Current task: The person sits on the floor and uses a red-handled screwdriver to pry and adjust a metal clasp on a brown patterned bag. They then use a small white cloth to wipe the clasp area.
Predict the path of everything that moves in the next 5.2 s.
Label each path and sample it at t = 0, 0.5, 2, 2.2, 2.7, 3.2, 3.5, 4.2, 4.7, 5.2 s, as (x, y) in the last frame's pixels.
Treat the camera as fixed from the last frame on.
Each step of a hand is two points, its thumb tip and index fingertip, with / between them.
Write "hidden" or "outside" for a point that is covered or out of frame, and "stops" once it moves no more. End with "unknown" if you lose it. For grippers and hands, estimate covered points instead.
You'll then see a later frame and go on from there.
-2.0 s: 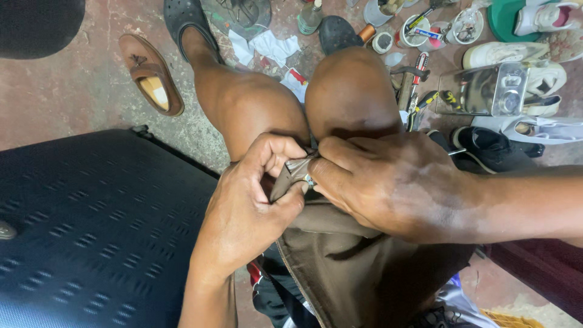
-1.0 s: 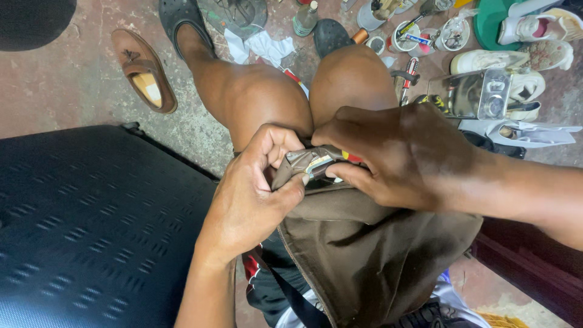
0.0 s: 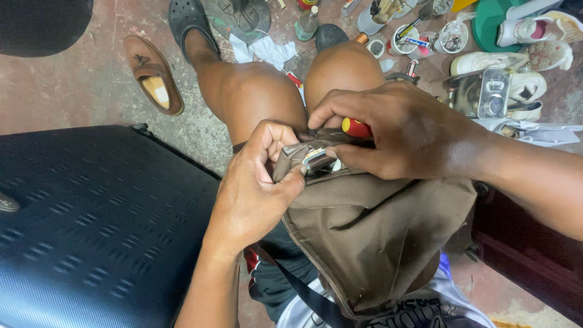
brown patterned bag: (373, 226) (376, 222) (375, 223) (371, 223) (369, 225) (366, 221) (373, 227) (182, 130) (132, 119) (122, 151)
red-handled screwdriver: (357, 128) (371, 124) (360, 129) (355, 132) (356, 135) (404, 100) (495, 120) (565, 119) (430, 148) (371, 160)
left hand: (299, 167)/(290, 149) (298, 168)/(298, 133) (293, 164)/(291, 143) (296, 166)/(293, 143) (295, 168)/(292, 144) (294, 169)/(288, 147) (290, 201)/(281, 180) (313, 80)/(309, 63) (298, 71)/(294, 58) (286, 69)/(281, 58)
right hand: (335, 158)/(317, 126) (338, 149)/(318, 126) (334, 170)/(307, 132) (325, 163)/(308, 129) (323, 166)/(311, 135) (331, 144)/(322, 108) (401, 166)/(383, 138) (459, 132)/(451, 117) (386, 169)/(385, 162) (345, 158)/(342, 150)

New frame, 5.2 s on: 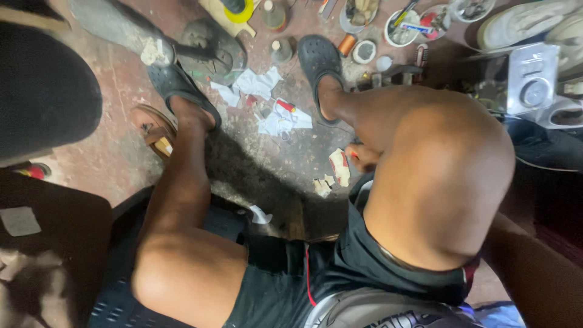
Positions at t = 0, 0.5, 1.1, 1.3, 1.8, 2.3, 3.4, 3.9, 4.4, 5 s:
brown patterned bag: (47, 251) (64, 247) (55, 223) (166, 265) (227, 288) (238, 281) outside outside outside outside
red-handled screwdriver: (352, 153) (330, 149) (304, 143) stops
small white cloth scrap: hidden hidden hidden hidden hidden hidden (286, 110) (327, 224) (278, 267) (232, 271)
left hand: (210, 93)/(200, 84) (208, 94)/(200, 86) (207, 82)/(200, 76) (209, 75)/(204, 70) (197, 70)/(193, 65) (191, 66)/(189, 64) outside (249, 303)/(236, 295) (232, 250)/(219, 232) (224, 258)/(212, 231)
right hand: (338, 143)/(334, 134) (320, 145)/(312, 129) (399, 65)/(396, 41) (358, 35)/(347, 0) (239, 94)/(236, 92) (278, 84)/(279, 77) (293, 112)/(285, 97) (339, 233)/(324, 218) (299, 277)/(284, 264) (248, 283)/(231, 277)

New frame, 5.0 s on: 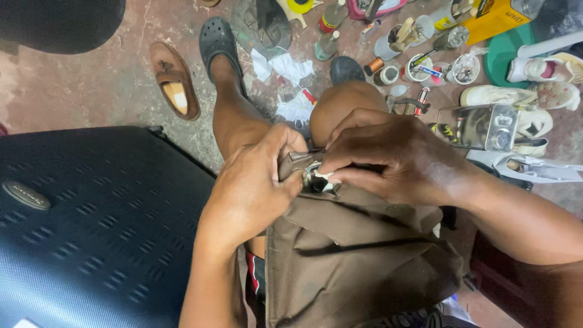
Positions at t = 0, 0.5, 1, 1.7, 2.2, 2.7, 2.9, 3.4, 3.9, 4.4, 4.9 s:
brown patterned bag: (357, 246) (362, 257) stops
small white cloth scrap: (322, 174) (318, 174) (304, 183) (300, 184) (298, 184) (299, 187) (295, 183) (290, 190) (300, 191) (297, 196) (293, 193)
left hand: (297, 177)/(294, 153) (288, 180)/(280, 162) (294, 191)/(281, 169) (290, 193)/(272, 169) (291, 192)/(272, 165) (293, 194)/(276, 172) (293, 197)/(278, 168) (289, 191)/(271, 173) (296, 192)/(275, 188) (296, 196)/(282, 176) (295, 200)/(277, 176)
right hand: (329, 188)/(325, 175) (332, 179)/(319, 165) (319, 189)/(312, 176) (318, 184)/(313, 174) (314, 187)/(309, 173) (312, 188)/(307, 184) (310, 182)/(304, 179) (312, 199)/(305, 180) (318, 197)/(309, 186) (314, 198)/(311, 188) (308, 199)/(302, 198)

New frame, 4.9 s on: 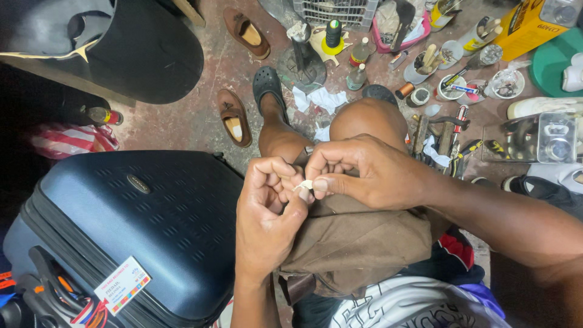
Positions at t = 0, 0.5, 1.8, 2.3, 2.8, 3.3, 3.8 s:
left hand: (308, 192)/(293, 171) (308, 191)/(292, 174) (307, 193)/(292, 176) (305, 191)/(293, 183) (305, 194)/(295, 184) (305, 194)/(293, 174) (303, 191)/(294, 183)
right hand: (316, 189)/(312, 189) (321, 188)/(323, 177) (321, 187)/(318, 176) (319, 188)/(316, 179) (318, 200)/(322, 195) (320, 192)/(322, 188) (316, 192)/(320, 190)

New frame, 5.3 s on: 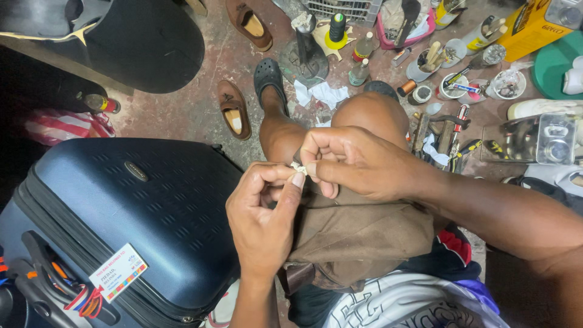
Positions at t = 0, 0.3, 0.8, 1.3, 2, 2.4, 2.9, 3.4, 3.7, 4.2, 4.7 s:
small white cloth scrap: (299, 169) (301, 168) (301, 174) (298, 170) (301, 177) (299, 175) (302, 170) (296, 173) (295, 169) (297, 174) (304, 189)
left hand: (299, 177)/(293, 172) (302, 181)/(297, 173) (297, 179)/(298, 179) (300, 179)/(296, 174) (298, 186)/(296, 180) (298, 184)/(297, 177) (300, 179)/(298, 179) (293, 175)/(296, 176) (289, 176)/(292, 178) (294, 183)/(292, 159) (296, 185)/(298, 188)
right hand: (311, 174)/(310, 173) (315, 177)/(314, 170) (310, 171)/(309, 178) (310, 174)/(315, 168) (310, 175)/(308, 180) (310, 175)/(307, 180) (309, 170)/(309, 168) (303, 169)/(298, 173) (305, 172)/(299, 172) (310, 179)/(306, 177) (313, 191)/(308, 185)

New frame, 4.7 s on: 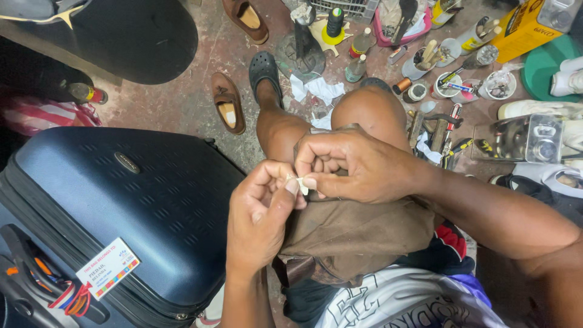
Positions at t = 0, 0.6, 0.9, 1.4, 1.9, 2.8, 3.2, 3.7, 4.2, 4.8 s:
small white cloth scrap: (302, 185) (297, 171) (306, 171) (307, 169) (294, 172) (304, 175) (305, 178) stops
left hand: (295, 181)/(296, 184) (290, 174)/(289, 172) (295, 175)/(297, 174) (296, 178)/(296, 175) (292, 175)/(299, 176) (294, 179)/(296, 173) (295, 187)/(290, 185) (300, 187)/(285, 180) (298, 182)/(281, 183) (296, 184)/(280, 191)
right hand: (311, 187)/(307, 181) (307, 175)/(303, 168) (316, 169)/(304, 155) (316, 177)/(306, 155) (312, 175)/(308, 163) (319, 177)/(309, 167) (314, 184)/(304, 158) (314, 182)/(299, 159) (306, 185)/(300, 160) (308, 180)/(305, 162)

